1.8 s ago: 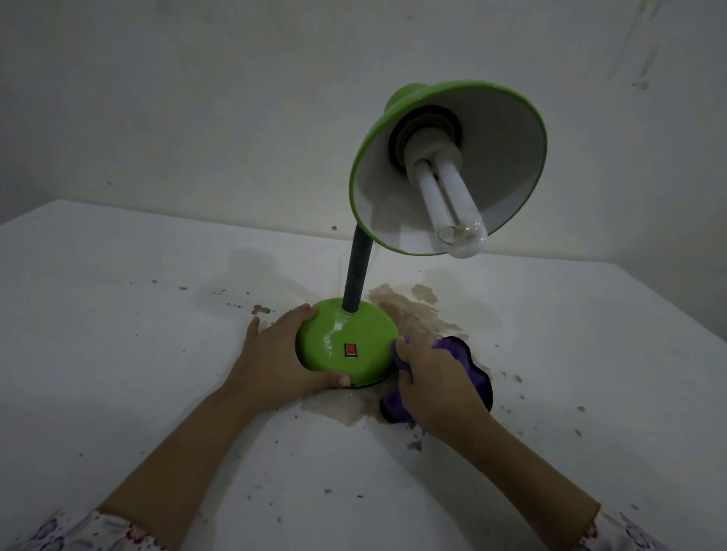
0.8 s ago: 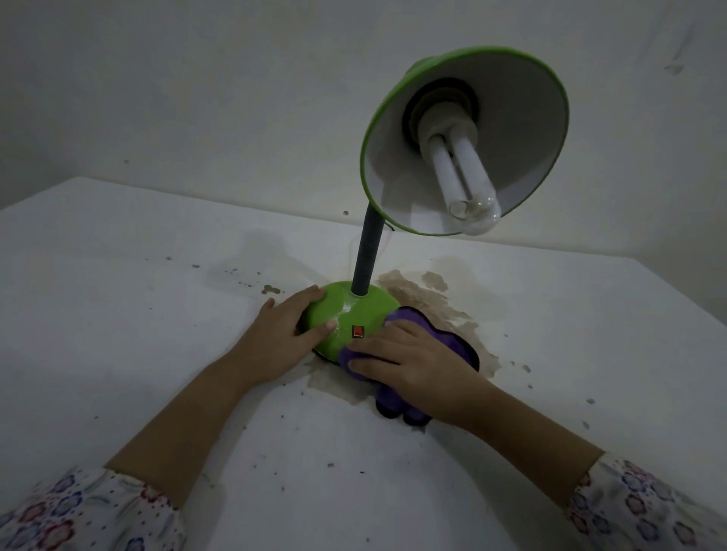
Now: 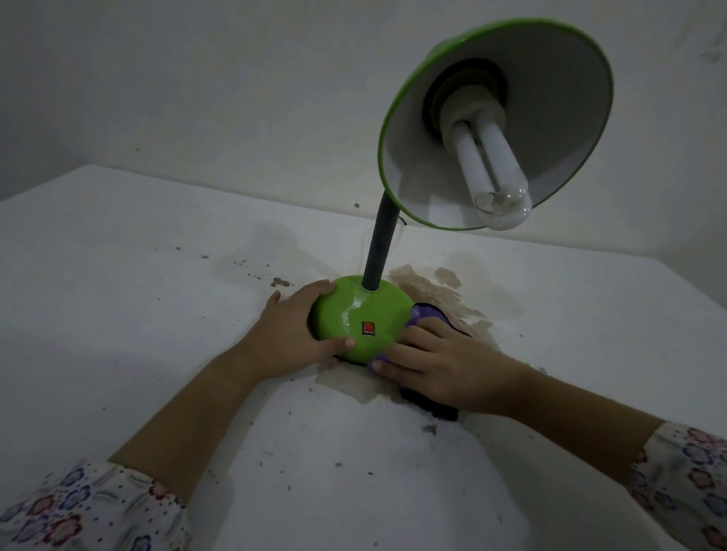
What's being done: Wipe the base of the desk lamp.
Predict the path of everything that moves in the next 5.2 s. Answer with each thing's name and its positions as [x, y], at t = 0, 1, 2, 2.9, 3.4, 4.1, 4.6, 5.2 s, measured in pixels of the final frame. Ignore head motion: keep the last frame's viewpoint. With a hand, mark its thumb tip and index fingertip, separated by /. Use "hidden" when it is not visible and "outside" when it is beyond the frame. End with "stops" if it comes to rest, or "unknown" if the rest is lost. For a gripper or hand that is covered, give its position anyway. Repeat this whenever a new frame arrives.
purple cloth with black edging: [425, 354] [463, 347] [410, 373] [209, 283] [282, 283] [286, 287] [282, 299] [298, 299]
left hand: [353, 341]/[336, 277] [353, 340]/[336, 276] [382, 310]/[380, 280] [224, 201]/[219, 216] [352, 270]/[347, 267] [352, 291]/[355, 269] [339, 271]/[339, 287] [355, 316]/[361, 289]
right hand: [392, 353]/[381, 361] [458, 313]/[434, 304] [424, 309]/[402, 282] [396, 308]/[393, 286] [370, 326]/[391, 278] [371, 324]/[400, 277] stops

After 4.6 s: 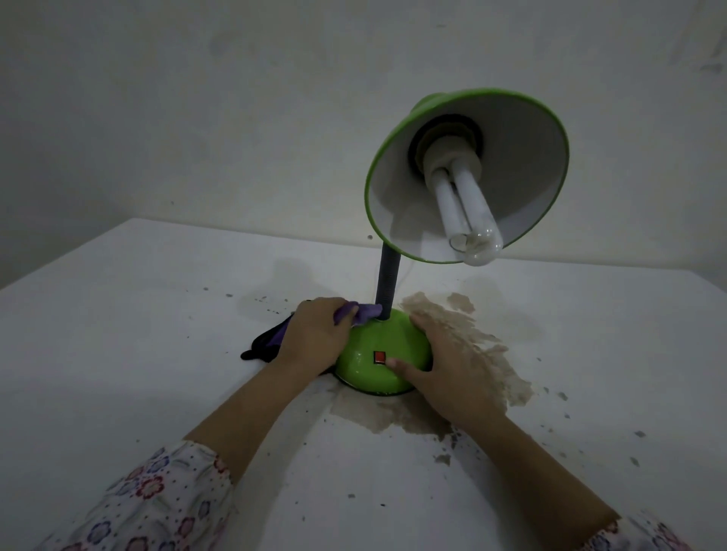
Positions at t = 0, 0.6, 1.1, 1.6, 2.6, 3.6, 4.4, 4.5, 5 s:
purple cloth with black edging: [298, 332] [312, 331] [309, 354] [320, 324] [314, 345] [315, 337] [314, 341] [313, 342] [324, 347]
left hand: [350, 303]/[351, 317] [366, 345]/[372, 319] [345, 377]/[373, 335] [347, 284]/[338, 323] [388, 332]/[387, 317] [365, 304]/[366, 299] [395, 326]/[392, 319] [396, 329]/[397, 318] [355, 311]/[345, 316]
right hand: [387, 354]/[408, 310] [387, 355]/[408, 309] [394, 365]/[405, 315] [397, 373]/[410, 315] stops

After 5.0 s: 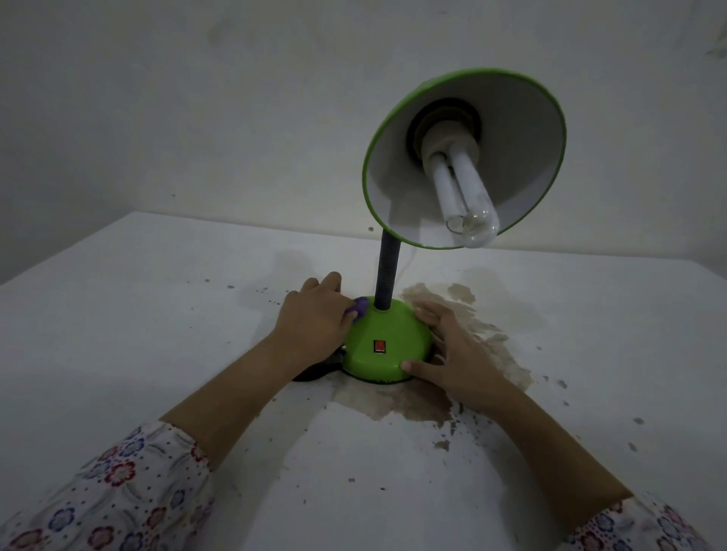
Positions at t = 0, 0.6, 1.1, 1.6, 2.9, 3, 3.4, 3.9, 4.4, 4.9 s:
purple cloth with black edging: [325, 336] [322, 324] [304, 348] [306, 346] [315, 342] [314, 340] [314, 342] [334, 346] [320, 336] [314, 315]
left hand: [355, 301]/[346, 306] [357, 320]/[359, 287] [371, 359]/[376, 319] [356, 322]/[375, 308] [387, 375]/[406, 339] [382, 358]/[396, 338] [397, 389]/[401, 351] [358, 378]/[382, 352] [331, 351]/[349, 324] [327, 315]/[340, 294]

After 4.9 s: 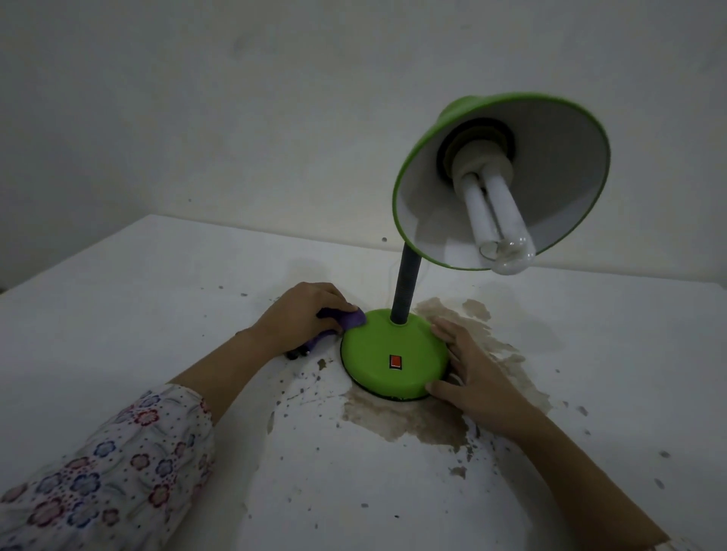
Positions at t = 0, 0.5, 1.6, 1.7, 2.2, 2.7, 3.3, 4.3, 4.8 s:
purple cloth with black edging: [327, 327] [358, 371] [461, 373] [456, 368] [458, 366] [457, 359] [478, 413] [456, 383] [460, 393]
left hand: [340, 327]/[354, 306] [368, 306]/[387, 301] [397, 384]/[366, 311] [395, 384]/[366, 312] [395, 384]/[366, 310] [396, 382]/[366, 309] [396, 383]/[366, 310] [391, 388]/[366, 310] [391, 389]/[367, 308]
right hand: [421, 385]/[431, 322] [376, 338]/[376, 299] [410, 344]/[395, 324] [401, 336]/[389, 316] [424, 323]/[416, 317] [426, 318]/[413, 303] [423, 421]/[422, 354] [421, 350]/[394, 321] [418, 393]/[401, 334]

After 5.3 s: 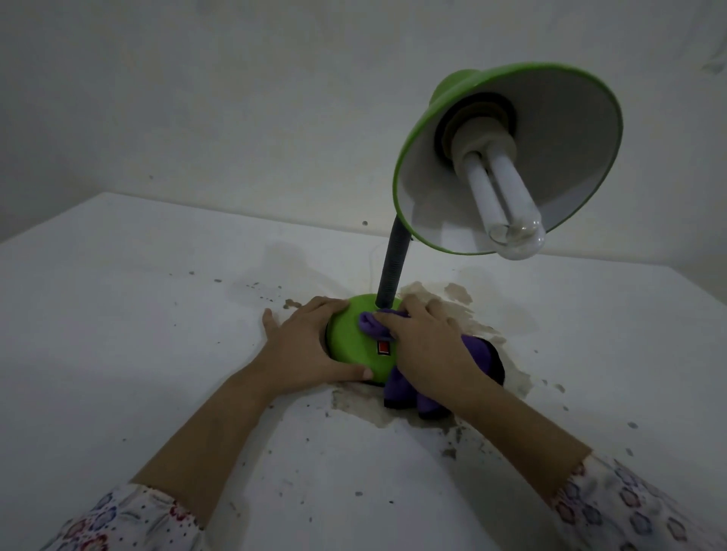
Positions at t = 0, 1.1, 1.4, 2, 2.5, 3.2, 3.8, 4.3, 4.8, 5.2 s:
purple cloth with black edging: [434, 364] [408, 353] [430, 380] [456, 374] [457, 360] [467, 364] [463, 455] [396, 382] [238, 281] [340, 293]
left hand: [375, 374]/[355, 294] [326, 291]/[356, 299] [352, 329]/[349, 297] [351, 326]/[347, 295] [377, 378]/[351, 296] [374, 373]/[352, 295] [377, 363]/[356, 300] [387, 342]/[368, 323] [256, 199]/[226, 204] [376, 269]/[353, 258]
right hand: [397, 331]/[373, 303] [359, 378]/[345, 375] [409, 402]/[378, 378] [483, 409]/[438, 379] [441, 332]/[410, 307] [443, 329]/[438, 319] [427, 383]/[401, 383] [389, 327]/[385, 321] [413, 348]/[419, 313] [405, 355]/[418, 312]

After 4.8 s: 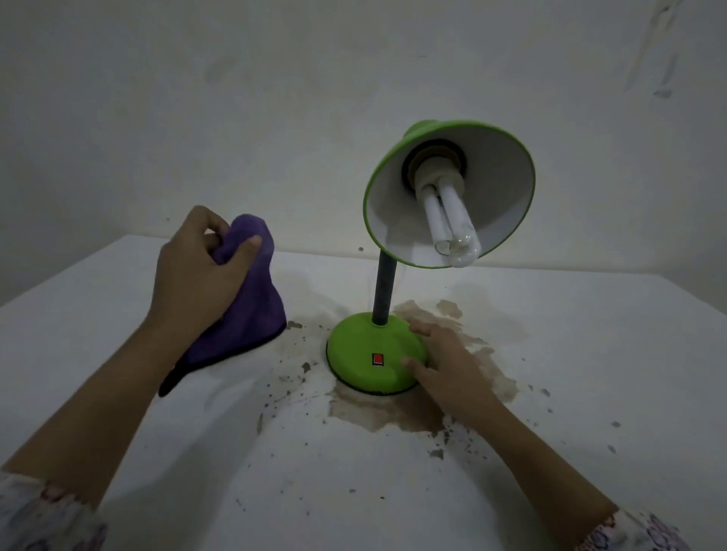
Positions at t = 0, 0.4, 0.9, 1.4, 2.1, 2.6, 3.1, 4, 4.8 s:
purple cloth with black edging: [241, 302] [335, 312] [353, 309] [324, 319] [312, 357] [309, 325] [308, 353] [316, 407] [280, 428]
left hand: [255, 232]/[230, 238] [367, 289]/[345, 279] [367, 301]/[378, 303] [357, 318]/[358, 319] [357, 378]/[372, 339] [314, 289]/[312, 300] [367, 355]/[371, 333] [306, 386]/[319, 346] [244, 355]/[265, 350]
right hand: [402, 358]/[407, 326] [395, 365]/[406, 326] [395, 365]/[410, 324] [395, 365]/[411, 325] [395, 365]/[410, 325] [393, 365]/[411, 322] [394, 366]/[411, 324] [324, 321]/[319, 320] [301, 367]/[283, 381]

